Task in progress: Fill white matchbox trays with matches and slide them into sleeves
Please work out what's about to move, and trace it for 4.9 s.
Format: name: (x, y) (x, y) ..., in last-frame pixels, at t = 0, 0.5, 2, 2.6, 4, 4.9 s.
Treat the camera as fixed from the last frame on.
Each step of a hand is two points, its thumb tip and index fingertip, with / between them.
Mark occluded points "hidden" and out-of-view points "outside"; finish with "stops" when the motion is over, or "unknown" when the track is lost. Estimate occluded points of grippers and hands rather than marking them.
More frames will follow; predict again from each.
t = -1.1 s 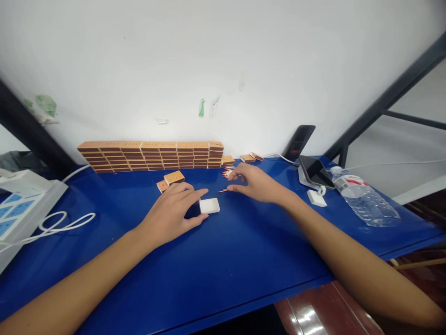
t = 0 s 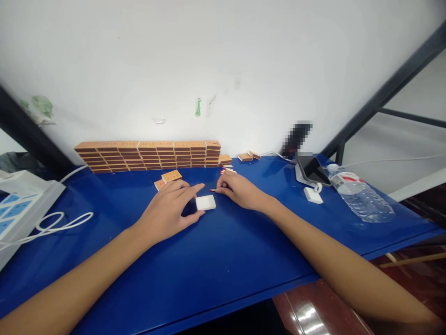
right hand: (217, 188)/(220, 190) (215, 187)/(217, 189) (218, 196)/(221, 199) (213, 204)/(213, 206) (229, 184)/(229, 181) (225, 184)/(228, 188)

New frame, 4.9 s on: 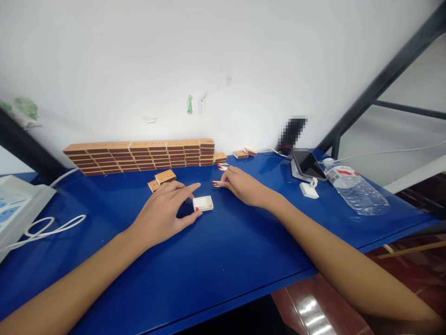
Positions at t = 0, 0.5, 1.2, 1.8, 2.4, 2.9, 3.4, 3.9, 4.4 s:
small bunch of red-tipped matches: (218, 184) (203, 206) hidden hidden hidden hidden hidden hidden hidden
red-tipped wooden match: hidden hidden (219, 187) (207, 196) (203, 205) hidden hidden hidden hidden
right hand: (220, 183)/(224, 187) (207, 203)/(209, 204) (219, 185)/(219, 186) (211, 193)/(213, 196) (205, 206)/(206, 207) (227, 172)/(228, 168) (225, 173)/(226, 175) (223, 173)/(225, 176) (220, 175)/(222, 179)

